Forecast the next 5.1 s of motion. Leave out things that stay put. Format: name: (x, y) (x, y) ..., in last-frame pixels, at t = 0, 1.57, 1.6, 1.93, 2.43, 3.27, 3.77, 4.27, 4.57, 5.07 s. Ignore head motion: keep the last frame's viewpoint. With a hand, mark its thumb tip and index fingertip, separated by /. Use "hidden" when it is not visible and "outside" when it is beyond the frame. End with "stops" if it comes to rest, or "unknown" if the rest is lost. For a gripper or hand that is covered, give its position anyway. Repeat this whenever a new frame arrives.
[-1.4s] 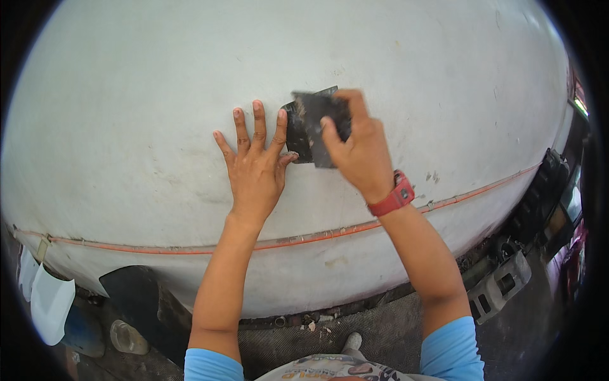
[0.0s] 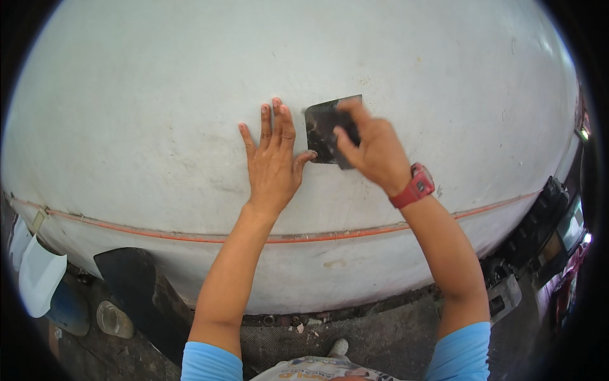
dark metal putty scraper: hidden (285, 125) (280, 128) (299, 122) (292, 116) (331, 130) (316, 124) (358, 291) (367, 343) (414, 380)
dark metal putty scraper: (344, 139) (321, 114) (317, 108) (324, 107) (349, 130) (385, 167) (365, 166) (375, 344) (399, 360) outside
right hand: (342, 124)/(344, 103) (337, 131)/(351, 105) (327, 124)/(344, 99) (319, 130)/(329, 106) (317, 127)/(321, 110) (385, 161)/(393, 151) (365, 172)/(378, 153) (384, 339)/(389, 337) (411, 355)/(414, 352) outside/(442, 377)

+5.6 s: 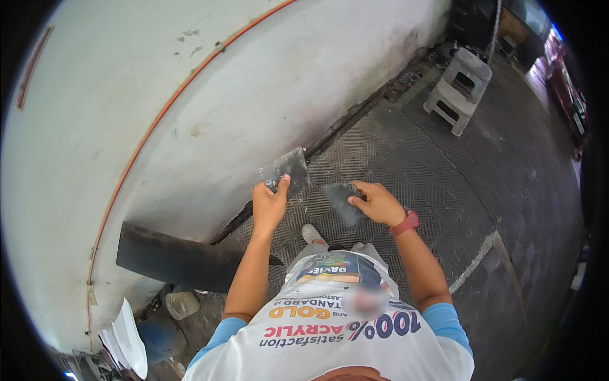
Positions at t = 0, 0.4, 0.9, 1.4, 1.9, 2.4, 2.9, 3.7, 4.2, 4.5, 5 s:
dark metal putty scraper: (286, 173) (281, 186) (309, 196) (350, 187) (281, 161) (115, 107) (108, 93) (104, 106) (102, 107) (92, 111) (96, 102)
dark metal putty scraper: (344, 203) (335, 168) (302, 167) (228, 176) (130, 149) (94, 112) (95, 104) (91, 104) (91, 103) (88, 108) (88, 111)
left hand: (290, 179)/(287, 189) (279, 194)/(280, 193) (288, 192)/(302, 187) (228, 185)/(198, 178) (133, 157)/(122, 161) (95, 120)/(87, 125) (97, 114)/(82, 113) (96, 119)/(79, 114) stops
right hand: (346, 200)/(339, 189) (336, 167)/(334, 158) (337, 180)/(323, 178) (362, 182)/(363, 174) (280, 154)/(291, 143) (111, 103)/(118, 89) (107, 92)/(110, 79) (102, 100)/(97, 93) (100, 102)/(94, 95) (91, 111)/(84, 107) (96, 104)/(90, 99)

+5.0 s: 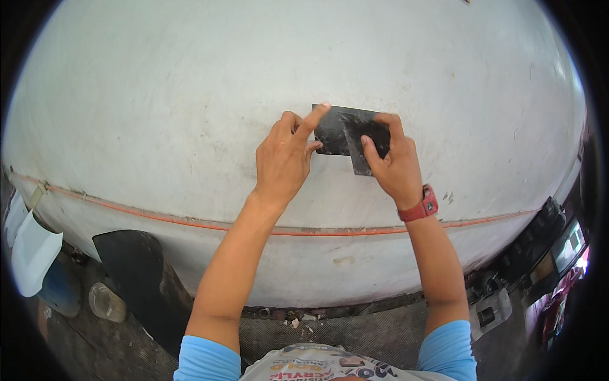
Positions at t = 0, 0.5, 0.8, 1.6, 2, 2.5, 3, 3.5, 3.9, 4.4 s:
dark metal putty scraper: (366, 143) (353, 168) (339, 171) (389, 172) (401, 155) (364, 137) (344, 119) (336, 125) (383, 154) (367, 168)
dark metal putty scraper: (335, 128) (349, 128) (348, 129) (354, 132) (330, 126) (324, 129) (320, 133) (321, 144) (334, 131) (330, 133)
left hand: (319, 142)/(324, 103) (314, 154)/(331, 113) (312, 156)/(329, 114) (336, 150)/(346, 107) (324, 142)/(307, 121) (315, 145)/(318, 107) (307, 144)/(314, 105) (308, 143)/(316, 105) (309, 142)/(314, 105) (349, 161)/(324, 113)
right hand: (359, 143)/(365, 125) (351, 168)/(358, 151) (339, 169)/(346, 152) (386, 162)/(393, 153) (406, 146)/(418, 140) (364, 130)/(377, 120) (349, 115)/(356, 97) (344, 120)/(350, 102) (384, 144)/(391, 133) (360, 157)/(366, 143)

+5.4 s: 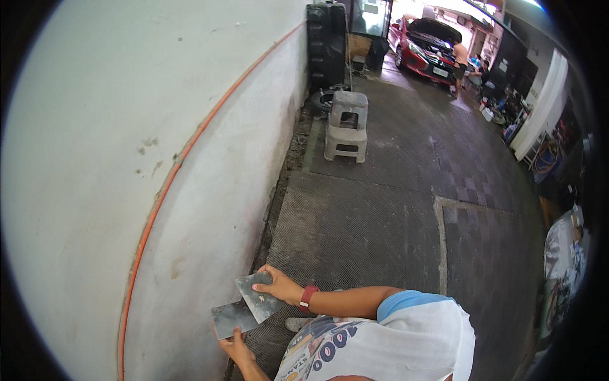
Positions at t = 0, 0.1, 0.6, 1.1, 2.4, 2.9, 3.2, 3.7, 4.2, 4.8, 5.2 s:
dark metal putty scraper: (260, 295) (269, 288) (339, 272) (355, 263) (289, 18) (482, 28) (480, 40) (407, 204) (373, 232) (270, 309) (186, 245)
dark metal putty scraper: (233, 319) (249, 310) (343, 293) hidden (291, 289) (276, 313) (287, 262) (292, 289) (298, 282) (250, 323) (150, 324)
left hand: (237, 327)/(215, 318) (251, 318)/(231, 307) (330, 278)/(315, 269) (352, 267)/(340, 261) (281, 307)/(267, 297) (269, 324)/(257, 319) (280, 271)/(268, 270) (280, 296)/(271, 289) (291, 286)/(283, 281) (250, 326)/(242, 315) (137, 334)/(134, 322)
right hand: (252, 283)/(256, 275) (262, 279)/(266, 271) (338, 264)/(336, 252) (354, 252)/(351, 242) outside (505, 14)/(505, 15) (493, 36)/(479, 24) (418, 196)/(412, 195) (376, 216)/(374, 215) (261, 287)/(259, 276) (176, 239)/(180, 224)

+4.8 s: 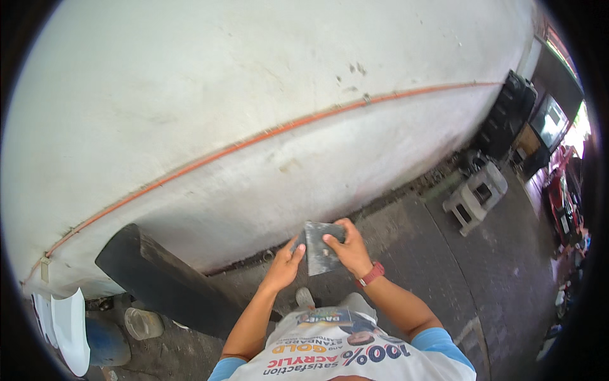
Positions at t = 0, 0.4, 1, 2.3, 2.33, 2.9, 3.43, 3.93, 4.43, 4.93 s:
dark metal putty scraper: (324, 248) (333, 140) (237, 72) (205, 94) (199, 101) (215, 62) (201, 86) (215, 57) (211, 86) (200, 113)
dark metal putty scraper: (300, 242) (241, 164) (204, 71) (189, 75) (187, 66) (182, 93) (172, 94) (187, 101) (192, 122) (179, 95)
left hand: (300, 242)/(299, 233) (224, 157)/(228, 152) (201, 67)/(202, 64) (180, 88)/(194, 78) (181, 86)/(191, 73) (182, 85)/(198, 90) (194, 89)/(202, 90) (183, 92)/(195, 95) (188, 117)/(187, 104) (176, 107)/(195, 98)
right hand: (336, 226)/(344, 218) (334, 129)/(342, 126) (245, 49)/(256, 41) (202, 58)/(213, 53) (195, 75)/(203, 64) (209, 50)/(221, 39) (196, 69)/(204, 54) (203, 53)/(212, 40) (201, 73)/(210, 59) (193, 89)/(203, 72)

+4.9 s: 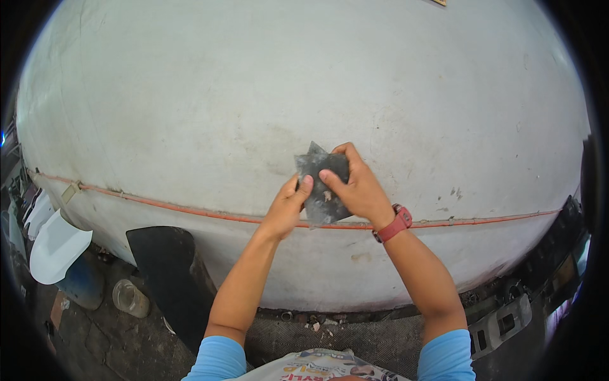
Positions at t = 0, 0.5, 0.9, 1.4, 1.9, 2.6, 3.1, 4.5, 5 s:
dark metal putty scraper: (324, 190) (331, 190) (362, 164) (343, 162) (318, 149) (325, 126) (318, 127) (340, 115) (315, 123)
dark metal putty scraper: (309, 160) (301, 158) (320, 177) (330, 208) (381, 169) (356, 152) (353, 128) (310, 131) (329, 134)
left hand: (306, 173)/(320, 169) (311, 173)/(296, 151) (319, 178)/(326, 176) (293, 188)/(315, 181) (314, 160)/(309, 138) (315, 139)/(309, 115) (311, 140)/(312, 117) (314, 144)/(286, 121) (315, 144)/(292, 118)
right hand: (328, 164)/(340, 151) (337, 167)/(342, 160) (363, 152)/(372, 148) (362, 161)/(369, 161) (392, 160)/(396, 158) (364, 147)/(378, 142) (362, 125)/(375, 114) (320, 128)/(315, 113) (331, 131)/(323, 117)

